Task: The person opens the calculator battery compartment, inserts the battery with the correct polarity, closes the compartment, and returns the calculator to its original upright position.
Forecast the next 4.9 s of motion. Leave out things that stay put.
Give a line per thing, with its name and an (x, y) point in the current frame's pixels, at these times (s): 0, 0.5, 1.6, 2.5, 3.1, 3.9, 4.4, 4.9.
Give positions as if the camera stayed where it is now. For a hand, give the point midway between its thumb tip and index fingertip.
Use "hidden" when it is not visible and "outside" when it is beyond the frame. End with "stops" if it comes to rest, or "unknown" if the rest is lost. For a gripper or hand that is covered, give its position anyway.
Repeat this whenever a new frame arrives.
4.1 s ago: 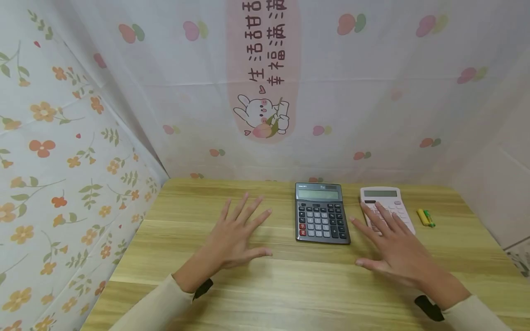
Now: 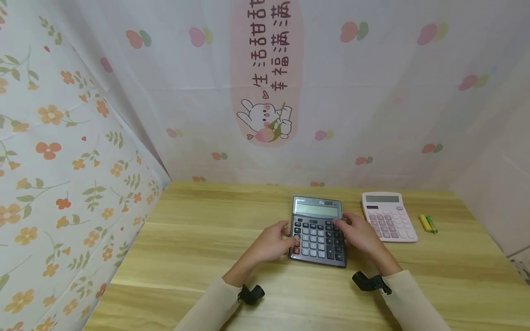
dark gray calculator: (317, 232) (316, 237) (314, 238) (308, 239) (307, 241) (302, 247) (301, 246) (300, 240)
left hand: (296, 230) (295, 238) (290, 240) (287, 238) (285, 240) (279, 236) (276, 234) (269, 225)
right hand: (343, 217) (340, 222) (341, 230) (337, 236) (337, 234) (338, 226) (337, 230) (339, 235)

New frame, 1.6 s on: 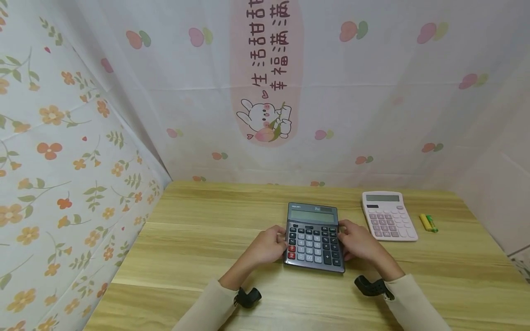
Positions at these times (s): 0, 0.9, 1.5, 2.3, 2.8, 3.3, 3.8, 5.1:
dark gray calculator: (314, 237) (309, 238) (307, 240) (302, 246) (301, 245) (300, 239) (300, 235) (304, 230)
left hand: (290, 239) (287, 238) (285, 239) (279, 235) (276, 234) (269, 225) (271, 229) (276, 223)
right hand: (341, 230) (337, 235) (337, 233) (339, 225) (337, 229) (340, 235) (341, 237) (341, 241)

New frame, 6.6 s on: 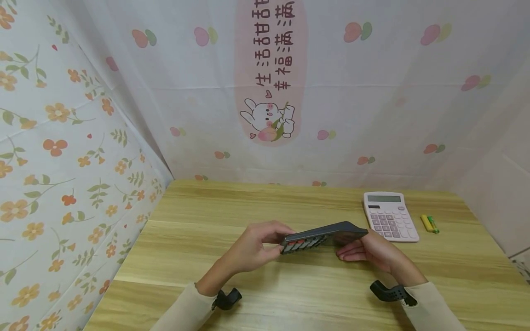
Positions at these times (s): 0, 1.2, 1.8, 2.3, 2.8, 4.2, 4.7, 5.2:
dark gray calculator: (319, 238) (317, 250) (315, 248) (314, 250) (312, 254) stops
left hand: (292, 243) (292, 256) (283, 243) stops

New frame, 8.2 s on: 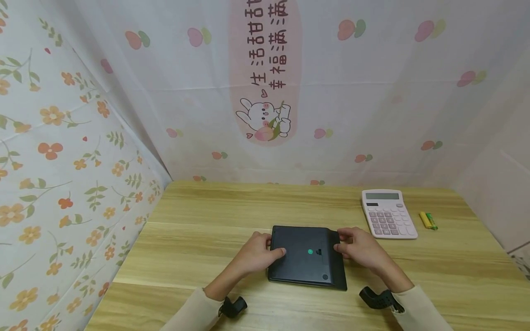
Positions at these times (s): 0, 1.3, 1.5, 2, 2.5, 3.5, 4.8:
left hand: (282, 249) (280, 247) (280, 248) (280, 247) (281, 242) (296, 248) unknown
right hand: (340, 240) (340, 240) (339, 239) (340, 239) (339, 238) (324, 255) (319, 256)

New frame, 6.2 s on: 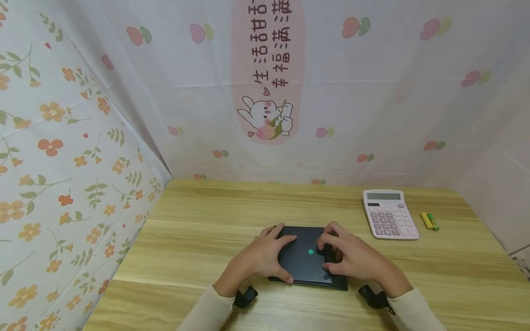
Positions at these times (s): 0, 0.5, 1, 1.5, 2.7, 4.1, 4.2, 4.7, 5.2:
black battery cover: (327, 252) (328, 252) (328, 251) (328, 250) (330, 250) (334, 246) (335, 245) (340, 243) (345, 241)
right hand: (323, 260) (325, 257) (326, 254) (326, 252) (328, 254) (335, 249) (336, 248) (342, 245) (345, 243)

